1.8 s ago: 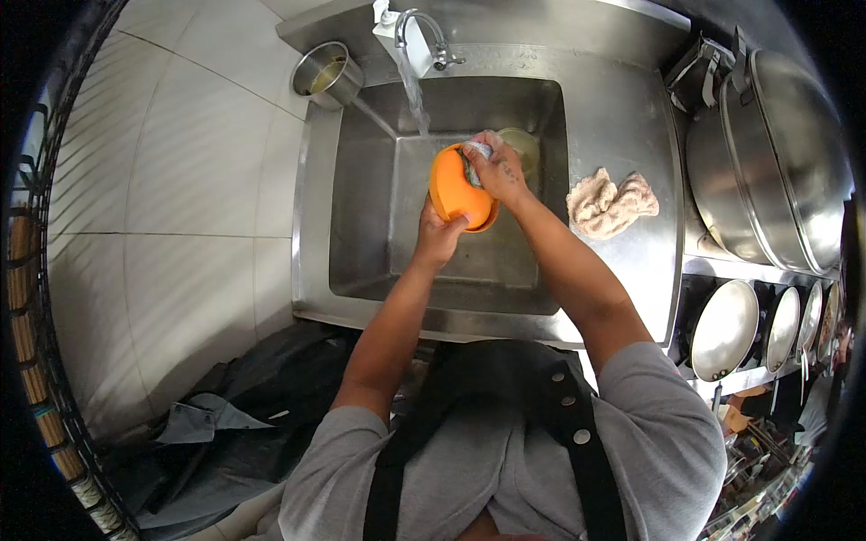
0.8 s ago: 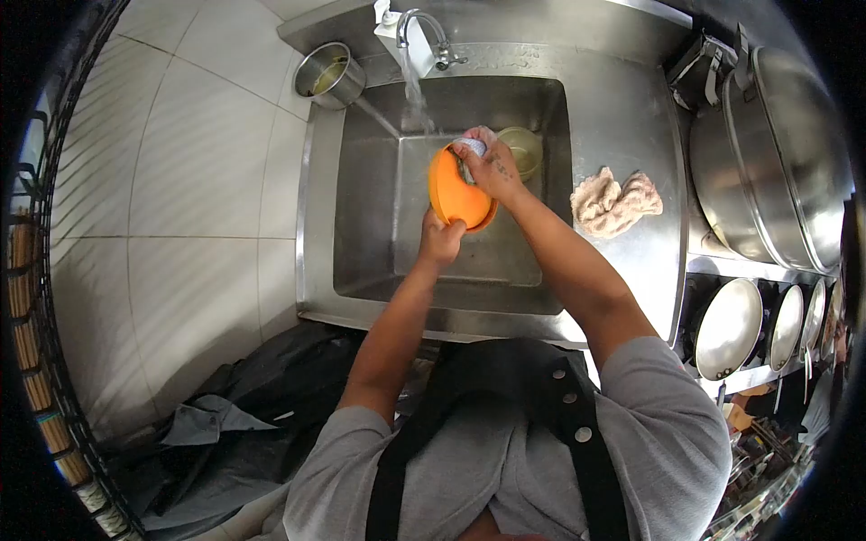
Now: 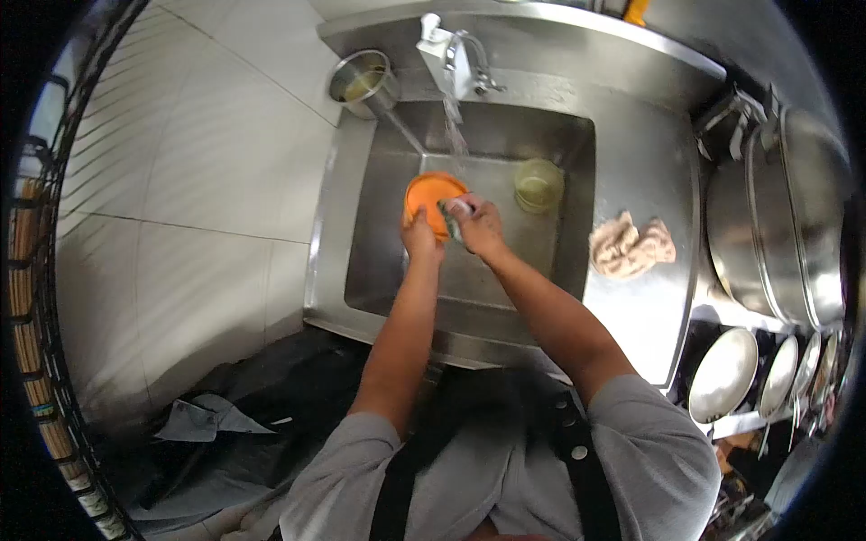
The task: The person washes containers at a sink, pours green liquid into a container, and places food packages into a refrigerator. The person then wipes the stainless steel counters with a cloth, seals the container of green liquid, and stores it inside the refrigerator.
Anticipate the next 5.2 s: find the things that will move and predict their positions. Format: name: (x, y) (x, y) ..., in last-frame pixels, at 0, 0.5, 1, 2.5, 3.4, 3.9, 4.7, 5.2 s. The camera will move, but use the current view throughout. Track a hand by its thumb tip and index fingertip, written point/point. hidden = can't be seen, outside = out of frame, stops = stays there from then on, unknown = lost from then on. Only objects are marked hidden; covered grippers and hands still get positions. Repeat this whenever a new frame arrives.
orange plastic lid: (434, 204) (420, 177) (443, 140) (460, 165) (461, 175) (439, 234) (415, 221) (427, 236)
translucent plastic container: (539, 185) (539, 185) (539, 185) (539, 185) (539, 185) (475, 195) (463, 165) (473, 182)
green scrubbing sponge: (455, 216) (361, 79) stops
left hand: (424, 208)/(421, 199) (400, 177)/(400, 168) (429, 133)/(430, 135) (438, 175)/(442, 175) (449, 177)/(442, 174) (429, 217)/(426, 211) (439, 200)/(431, 167) (442, 198)/(425, 175)
right hand: (448, 207)/(451, 206) (450, 82)/(426, 91) (458, 146)/(459, 142) (462, 164)/(465, 147) (494, 173)/(497, 161) (478, 201)/(473, 199) (465, 181)/(464, 179) (510, 176)/(504, 183)

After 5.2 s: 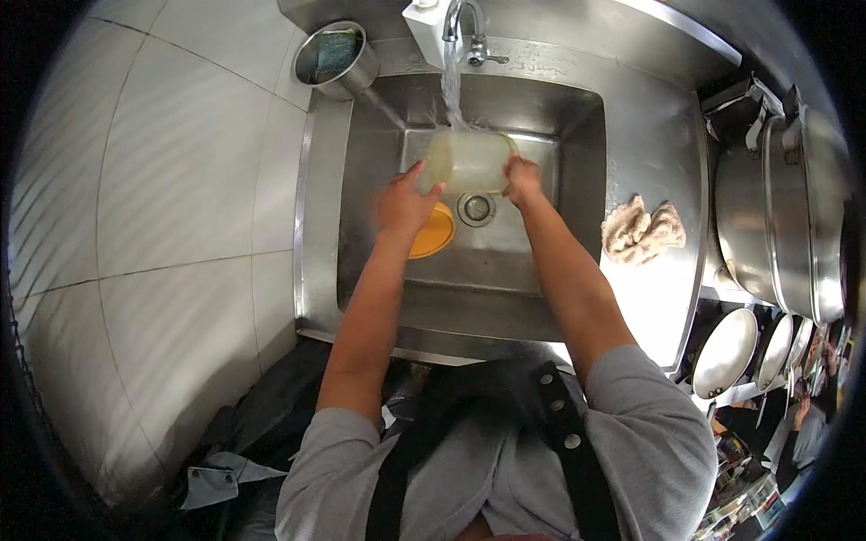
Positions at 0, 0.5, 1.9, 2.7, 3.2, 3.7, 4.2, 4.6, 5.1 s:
orange plastic lid: (428, 230) (439, 234) (416, 236) (424, 296) (428, 293) (441, 282) (450, 262) (485, 305) (489, 277)
translucent plastic container: (471, 161) (478, 170) (501, 210) (433, 228) (438, 227) (502, 235) (646, 342) (694, 405) (734, 444)
chrome faucet handle: (499, 58) (499, 58) (499, 58) (499, 60) (478, 79) stops
left hand: (441, 187)/(419, 160) (445, 194)/(440, 187) (384, 204)/(393, 198) (407, 218)/(423, 213) (408, 223)/(425, 217) (468, 201)/(481, 199) (440, 206)/(440, 209) (483, 277)/(475, 278) (481, 276)/(473, 275)
right hand: (511, 153)/(504, 160) (497, 162)/(495, 161) (528, 189)/(526, 189) (494, 86)/(503, 61) (463, 103)/(470, 89) (514, 300)/(499, 201) (588, 348)/(620, 286) (626, 403)/(666, 369) (673, 433)/(731, 368)

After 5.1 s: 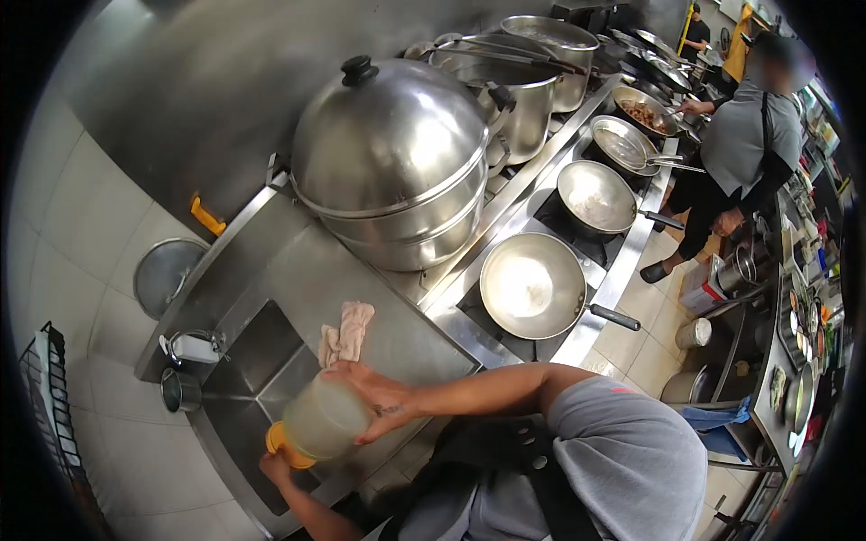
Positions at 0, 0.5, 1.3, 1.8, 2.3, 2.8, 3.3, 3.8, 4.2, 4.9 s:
orange plastic lid: (288, 445) (306, 462) (548, 309) (743, 324) (776, 418) (785, 446) (804, 431) (789, 420) (790, 397) (802, 403)
translucent plastic container: (325, 417) (427, 400) (722, 304) (758, 409) (761, 478) (771, 479) (787, 450) (797, 400) (797, 379) (804, 398)
left hand: (280, 447)/(281, 450) (298, 463)/(290, 469) (531, 291)/(528, 280) (748, 304)/(751, 298) (784, 402)/(785, 405) (787, 459)/(786, 451) (806, 431)/(808, 426) (802, 392)/(800, 397) (800, 368)/(798, 373) (816, 378)/(814, 380)
right hand: (364, 441)/(330, 374) (445, 426)/(405, 368) (742, 308)/(727, 286) (763, 423)/(763, 416) (756, 508)/(762, 490) (768, 491)/(770, 475) (784, 453)/(775, 450) (798, 422)/(786, 420) (794, 427)/(790, 420) unknown

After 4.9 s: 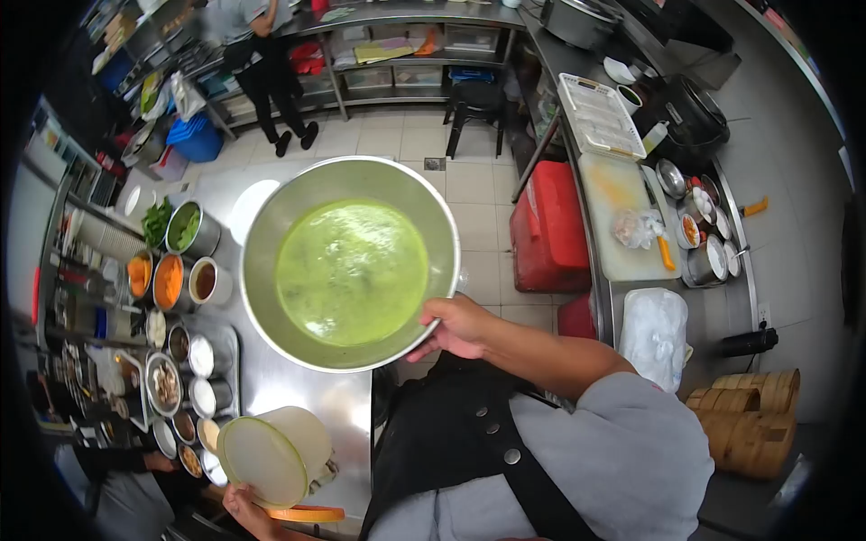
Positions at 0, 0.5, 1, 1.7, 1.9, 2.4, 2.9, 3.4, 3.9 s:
orange plastic lid: (306, 514) (379, 290) (446, 128) (487, 41) (504, 36) (530, 34) (540, 34) stops
translucent plastic container: (275, 457) (384, 219) (469, 86) (517, 27) (533, 26) (558, 32) (570, 40) stops
large steel mixing bowl: (350, 264) (551, 131) (596, 88) (574, 35) (581, 33) (597, 34) (603, 37) stops
left hand: (238, 485)/(247, 490) (332, 228)/(336, 237) (441, 91)/(439, 98) (502, 25)/(497, 29) (521, 24)/(516, 25) (550, 30)/(545, 30) (565, 36)/(558, 36) stops
right hand: (420, 316)/(399, 313) (584, 186)/(568, 181) (618, 136)/(603, 134) (585, 62)/(577, 65) (587, 55)/(580, 57) (593, 48)/(591, 52) (591, 42)/(593, 51) stops

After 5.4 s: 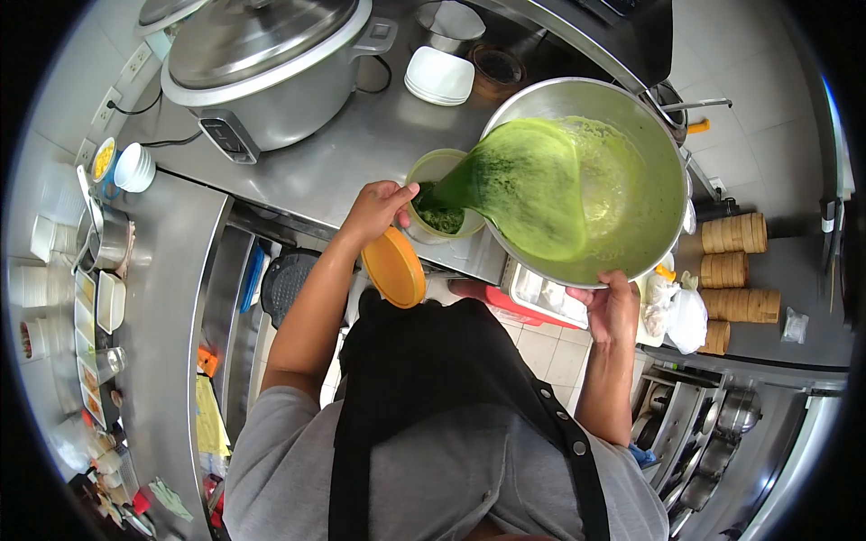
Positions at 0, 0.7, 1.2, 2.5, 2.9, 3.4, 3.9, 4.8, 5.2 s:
orange plastic lid: (392, 266) (388, 269) (372, 272) (318, 261) (316, 259) (308, 259) (309, 260) (403, 240) (468, 217)
large steel mixing bowl: (582, 183) (583, 181) (587, 177) (587, 169) (588, 163) (580, 159) (551, 158) (580, 188) (657, 299)
left hand: (417, 185)/(405, 209) (415, 188)/(404, 209) (387, 193)/(379, 214) (299, 244)/(305, 241) (295, 242)/(300, 239) (288, 244)/(293, 241) (286, 243)/(292, 239) (350, 212)/(351, 203) (423, 172)/(415, 167)
right hand: (606, 272)/(597, 255) (606, 274)/(595, 257) (602, 274)/(593, 259) (578, 271)/(580, 255) (575, 271)/(577, 253) (566, 270)/(567, 251) (544, 267)/(540, 261) (526, 265)/(536, 246) (611, 358)/(611, 331)

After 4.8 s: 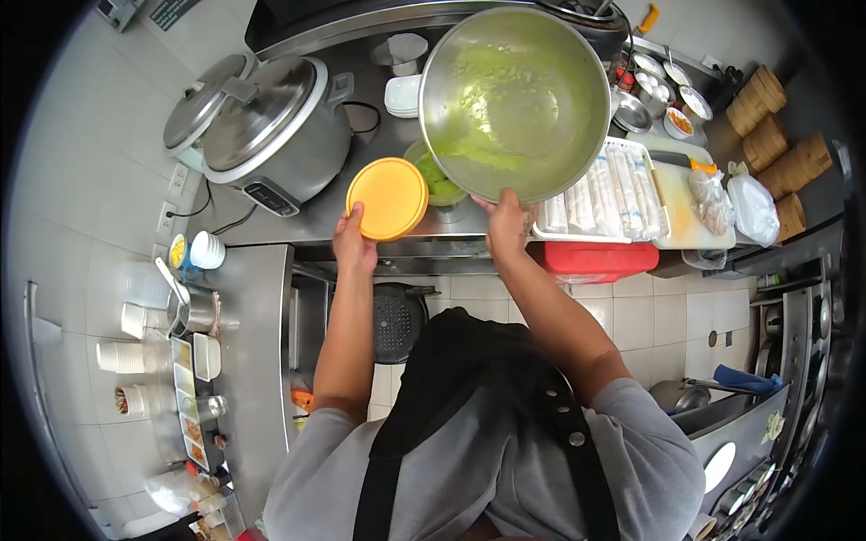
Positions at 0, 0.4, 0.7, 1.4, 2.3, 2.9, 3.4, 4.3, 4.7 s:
orange plastic lid: (387, 199) (443, 172) (445, 170) (481, 162) (537, 166) hidden hidden hidden hidden
large steel mixing bowl: (514, 105) (623, 147) (720, 300) (743, 323) (752, 315) (771, 362) (795, 362) (815, 354) (830, 348)
left hand: (358, 205)/(360, 200) (407, 161)/(403, 162) (422, 150)/(401, 141) (487, 165)/(456, 138) (558, 91)/(556, 77) (780, 251)/(779, 248) (809, 300)/(809, 297) (840, 312)/(839, 312) (825, 273)/(821, 273)
right hand: (505, 186)/(513, 171) (616, 226)/(609, 205) (691, 370)/(695, 354) (717, 372)/(714, 362) (731, 349)/(725, 341) (753, 384)/(749, 377) (783, 380)/(777, 373) (812, 363)/(808, 361) (827, 358)/(824, 356)

